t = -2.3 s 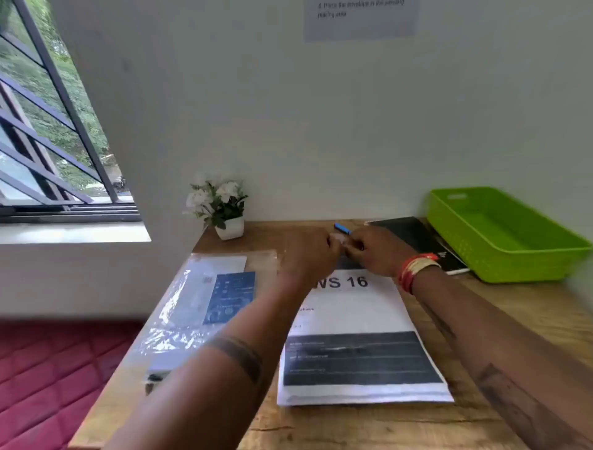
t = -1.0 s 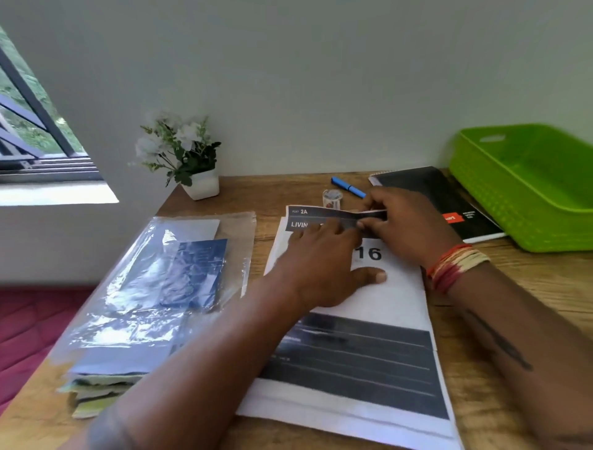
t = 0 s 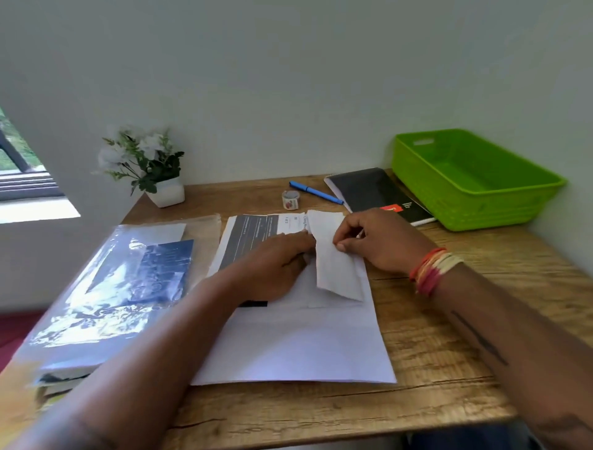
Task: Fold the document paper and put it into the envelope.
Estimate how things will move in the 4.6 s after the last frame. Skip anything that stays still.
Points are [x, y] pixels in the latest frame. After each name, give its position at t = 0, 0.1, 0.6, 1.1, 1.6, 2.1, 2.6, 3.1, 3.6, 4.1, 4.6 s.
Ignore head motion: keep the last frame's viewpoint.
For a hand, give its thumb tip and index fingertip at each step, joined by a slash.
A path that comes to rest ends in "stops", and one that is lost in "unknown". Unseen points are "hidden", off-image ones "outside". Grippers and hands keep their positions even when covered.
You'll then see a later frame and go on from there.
left hand: [305, 254]/[328, 249] [298, 242]/[319, 236] [333, 258]/[339, 232] stops
right hand: [339, 244]/[334, 243] [339, 246]/[336, 241] [339, 251]/[346, 241] [341, 276]/[351, 255] [348, 299]/[345, 259] [352, 252]/[346, 236] [352, 241]/[341, 232] [350, 227]/[335, 213] [340, 218]/[341, 205] [341, 254]/[347, 215] [345, 291]/[343, 225]

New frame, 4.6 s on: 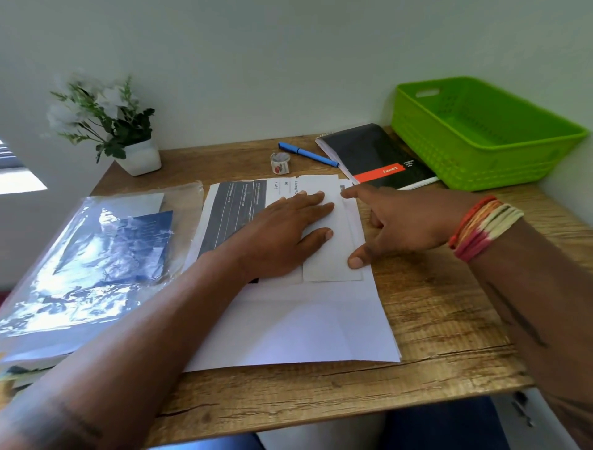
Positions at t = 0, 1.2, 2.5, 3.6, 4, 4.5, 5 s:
printed document sheet: [285, 228] [283, 231] [298, 234] [272, 240] [277, 239] stops
left hand: [327, 229]/[332, 199] [326, 227]/[333, 197] [320, 226]/[315, 190] [271, 186]/[275, 198] [285, 216]/[295, 195] [281, 217]/[300, 194] [281, 217]/[301, 193]
right hand: [343, 262]/[339, 189] [329, 173]/[332, 172] [318, 162]/[323, 158] [300, 204]/[297, 199] [297, 204]/[293, 202] [305, 219]/[318, 215] [315, 258]/[327, 234]

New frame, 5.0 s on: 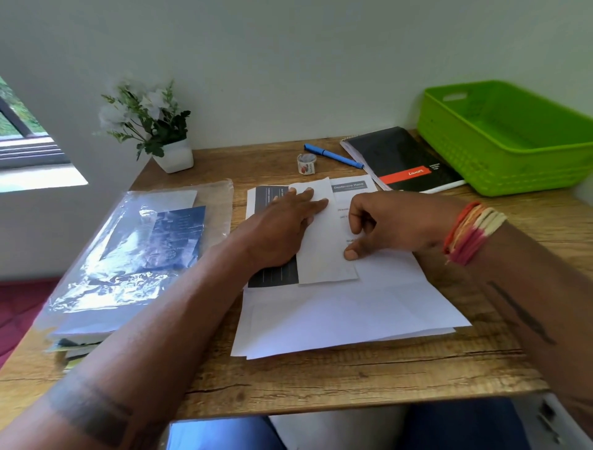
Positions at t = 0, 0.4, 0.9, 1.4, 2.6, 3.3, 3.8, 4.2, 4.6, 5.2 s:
printed document sheet: [304, 236] [301, 235] [304, 234] [304, 236] [325, 237] [327, 236] [323, 226] [342, 223] [323, 225] [305, 223]
left hand: [308, 215]/[328, 193] [305, 218]/[327, 192] [306, 216]/[327, 192] [304, 218]/[327, 193] [332, 210]/[337, 194] [333, 210]/[331, 207] [331, 212]/[335, 201] [340, 226]/[335, 194] [331, 221]/[323, 178] [283, 178]/[301, 171]
right hand: [341, 255]/[353, 232] [350, 274]/[346, 238] [340, 199]/[323, 195] [341, 183]/[323, 174] [338, 189]/[355, 187] [337, 194]/[348, 169] [338, 196]/[342, 167] [349, 175]/[354, 161] [326, 198]/[323, 194] [320, 211]/[317, 210]

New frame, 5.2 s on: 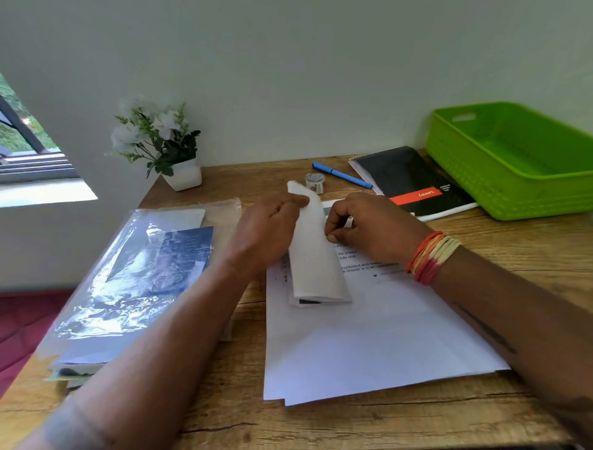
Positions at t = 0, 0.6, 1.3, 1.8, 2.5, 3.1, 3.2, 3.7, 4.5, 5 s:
left hand: [292, 201]/[310, 193] [314, 233]/[324, 208] [313, 234]/[323, 209] [313, 235]/[322, 210] [314, 236]/[319, 209] [314, 236]/[316, 207] stops
right hand: [329, 234]/[326, 233] [319, 230]/[332, 229] [327, 279]/[343, 262] [334, 281]/[344, 261] [333, 229]/[321, 223] [331, 219]/[319, 211] [331, 217]/[319, 209] [331, 214]/[319, 207] [329, 210]/[314, 202] [330, 207]/[314, 198]

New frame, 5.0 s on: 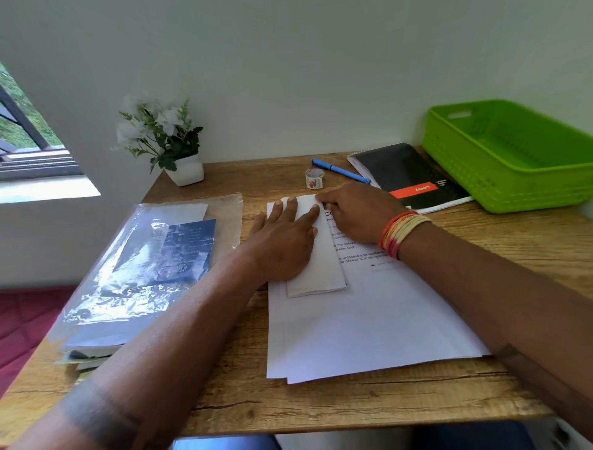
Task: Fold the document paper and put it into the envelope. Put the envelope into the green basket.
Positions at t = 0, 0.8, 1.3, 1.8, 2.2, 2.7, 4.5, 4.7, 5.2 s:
left hand: [312, 228]/[314, 201] [313, 227]/[312, 201] [313, 227]/[313, 201] [310, 222]/[304, 202] [179, 265]/[197, 252] [99, 324]/[118, 307] [299, 215]/[306, 206] [312, 224]/[316, 207] [331, 246]/[323, 212]
right hand: [330, 201]/[313, 192] [320, 225]/[329, 199] [328, 269]/[328, 210] [319, 243]/[319, 221] [202, 311]/[198, 289] [117, 343]/[124, 340] [327, 188]/[322, 195] [321, 189]/[323, 191] [322, 187]/[325, 178]

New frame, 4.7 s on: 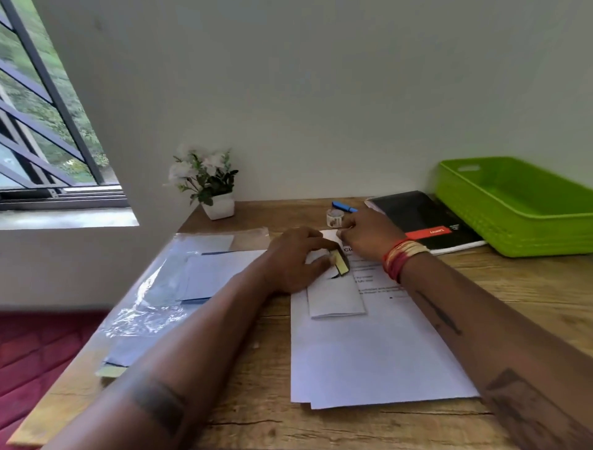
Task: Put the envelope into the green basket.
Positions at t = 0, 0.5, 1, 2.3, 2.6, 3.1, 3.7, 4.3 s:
printed document sheet: [334, 276] [333, 273] [363, 253] [371, 221] [366, 228] [358, 227] [358, 239] [347, 244]
left hand: [334, 257]/[337, 243] [352, 278]/[344, 247] [351, 276]/[342, 243] [354, 276]/[334, 245] [351, 272]/[332, 243] [349, 276]/[330, 248] [348, 272]/[333, 235] [350, 270]/[334, 232]
right hand: [342, 227]/[343, 229] [342, 226]/[345, 218] [377, 203]/[374, 204] [360, 221]/[361, 209] [338, 240]/[344, 228] [343, 227]/[339, 225] [337, 226]/[340, 227] [354, 226]/[354, 219]

